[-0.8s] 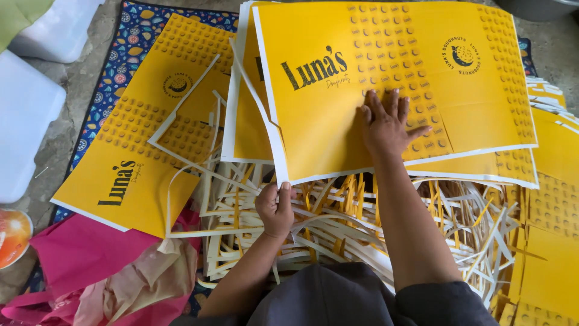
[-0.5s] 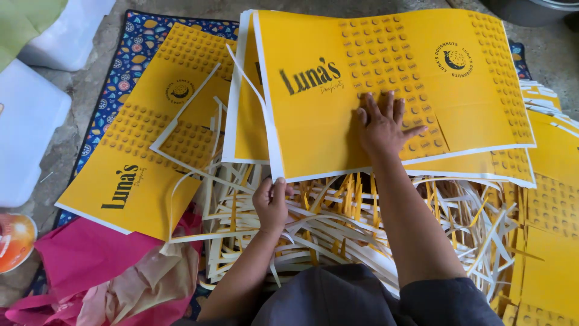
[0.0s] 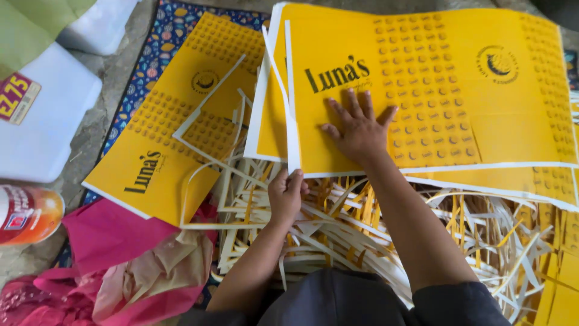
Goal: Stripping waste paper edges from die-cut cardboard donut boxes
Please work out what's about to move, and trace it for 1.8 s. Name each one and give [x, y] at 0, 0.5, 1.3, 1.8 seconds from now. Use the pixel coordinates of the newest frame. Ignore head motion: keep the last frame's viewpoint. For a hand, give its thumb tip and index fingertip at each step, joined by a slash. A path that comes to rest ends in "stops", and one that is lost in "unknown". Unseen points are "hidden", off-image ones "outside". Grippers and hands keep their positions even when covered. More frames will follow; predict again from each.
yellow Luna's donut box sheet: [425, 92] [427, 99] [432, 105] [428, 108]
wide notched white paper strip: [291, 124] [280, 136] [274, 135] [274, 135]
long thin white paper strip: [443, 168] [443, 168] [444, 186] [447, 187]
left hand: [298, 171]/[302, 181] [293, 182]/[297, 195] [379, 135]/[385, 115] [374, 134]/[381, 115]
right hand: [321, 124]/[328, 99] [331, 113]/[339, 92] [390, 173]/[376, 183] [388, 187]/[382, 195]

